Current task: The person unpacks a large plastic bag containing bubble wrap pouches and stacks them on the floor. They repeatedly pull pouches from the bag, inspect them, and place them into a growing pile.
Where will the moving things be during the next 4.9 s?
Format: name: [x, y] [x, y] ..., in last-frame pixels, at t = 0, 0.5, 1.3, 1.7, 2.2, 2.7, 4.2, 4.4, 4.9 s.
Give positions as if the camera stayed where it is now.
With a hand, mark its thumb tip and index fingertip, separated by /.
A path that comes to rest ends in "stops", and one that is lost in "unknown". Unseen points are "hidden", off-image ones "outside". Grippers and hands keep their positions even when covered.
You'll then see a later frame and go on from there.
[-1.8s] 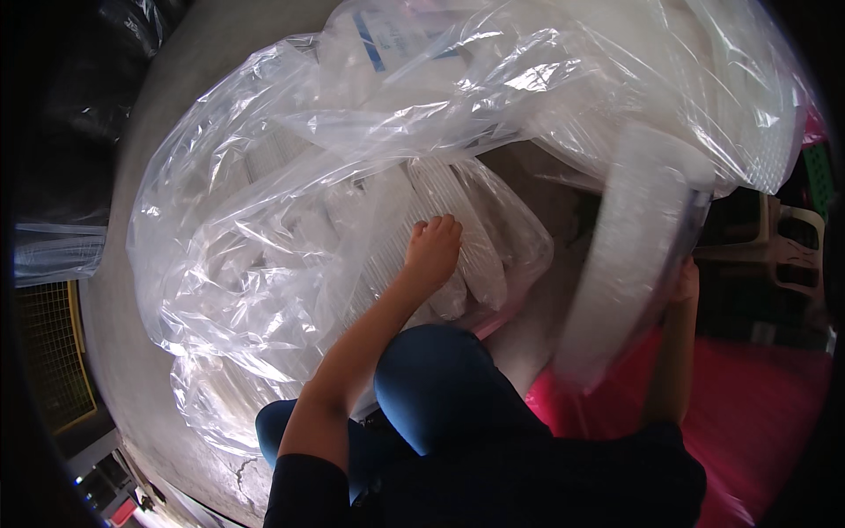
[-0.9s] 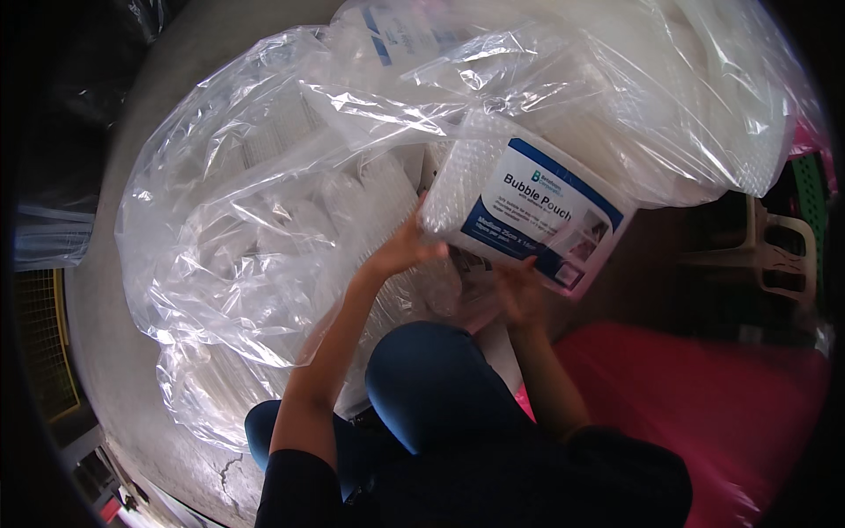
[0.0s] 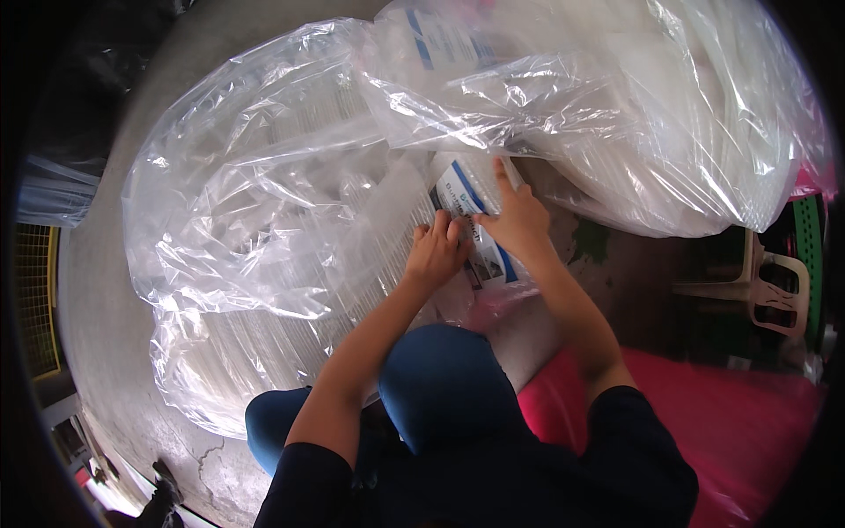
bubble pouch pack with blue label: [478, 222] [503, 209] [512, 212] hidden hidden hidden hidden hidden hidden
large clear plastic bag of pouch packs: [304, 224] [304, 224] [304, 224] [322, 192] [349, 208] [332, 203] [348, 187] [317, 201] [317, 227]
left hand: [466, 245]/[461, 220] [463, 239]/[467, 212] [497, 275]/[505, 243] [476, 282]/[488, 263] [481, 287]/[491, 249] [476, 290]/[493, 260] [514, 288]/[515, 258] [505, 276]/[506, 255] [295, 358]/[299, 332]
right hand: [481, 221]/[501, 161] [472, 213]/[486, 179] [529, 232]/[538, 215] [463, 267]/[467, 251] [586, 242]/[593, 238] [543, 185]/[529, 182] [509, 298]/[504, 308] [498, 290]/[493, 295] [437, 300]/[426, 265]

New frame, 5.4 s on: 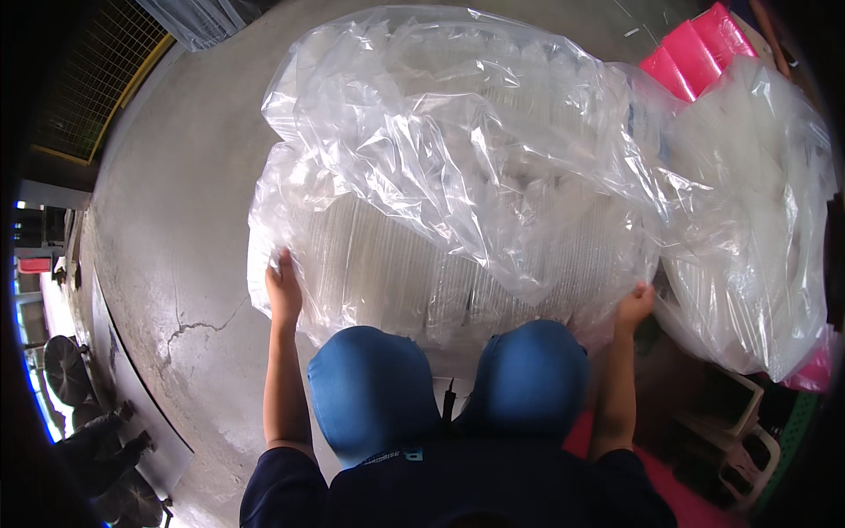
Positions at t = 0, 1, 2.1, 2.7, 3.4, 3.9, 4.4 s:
bubble pouch pack with blue label: [636, 121] hidden [641, 113] [647, 121] [563, 306] [563, 286] [542, 267]
large clear plastic bag of pouch packs: [449, 191] [423, 166] [466, 181] [470, 189] [461, 186] [449, 182] [426, 177]
left hand: [283, 252]/[280, 248] [498, 331]/[511, 305] [409, 228]/[429, 194] [407, 219]/[440, 189] [528, 248]/[537, 217] [382, 230]/[379, 229] outside
right hand: [637, 285]/[637, 284] [387, 249]/[379, 226] [600, 159]/[625, 124] [663, 150]/[660, 144] [610, 318]/[624, 255] [631, 304]/[643, 238] [605, 215]/[600, 185]

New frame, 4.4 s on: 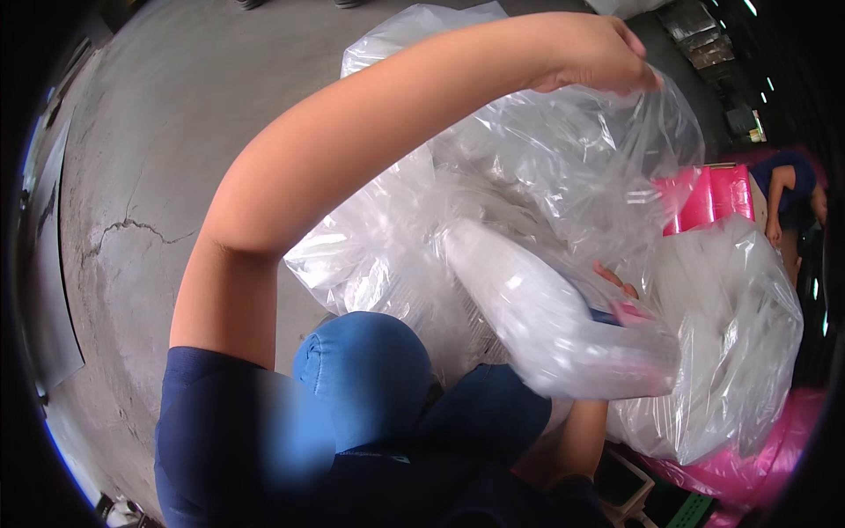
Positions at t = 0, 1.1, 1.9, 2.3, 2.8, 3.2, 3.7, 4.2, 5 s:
bubble pouch pack with blue label: [561, 314] [563, 273] [411, 199] [397, 181] [416, 211] [412, 208] hidden hidden hidden
large clear plastic bag of pouch packs: [482, 198] [440, 167] [459, 154] [476, 164] [479, 154] [462, 156] [489, 194] [489, 217] [494, 217]
left hand: [656, 108]/[634, 66] [498, 185]/[506, 60] [564, 290]/[641, 181] [429, 218]/[398, 122] [450, 221]/[423, 176] [384, 196]/[343, 196] [366, 183]/[390, 97] [452, 137]/[467, 66] [408, 197]/[430, 172]
right hand: [616, 295]/[618, 273] [595, 243]/[590, 219] [388, 135]/[359, 108] [456, 204]/[451, 161] [475, 248]/[500, 203] [493, 225]/[493, 196] [463, 193]/[450, 167] [469, 235]/[478, 210] [543, 180]/[566, 191]

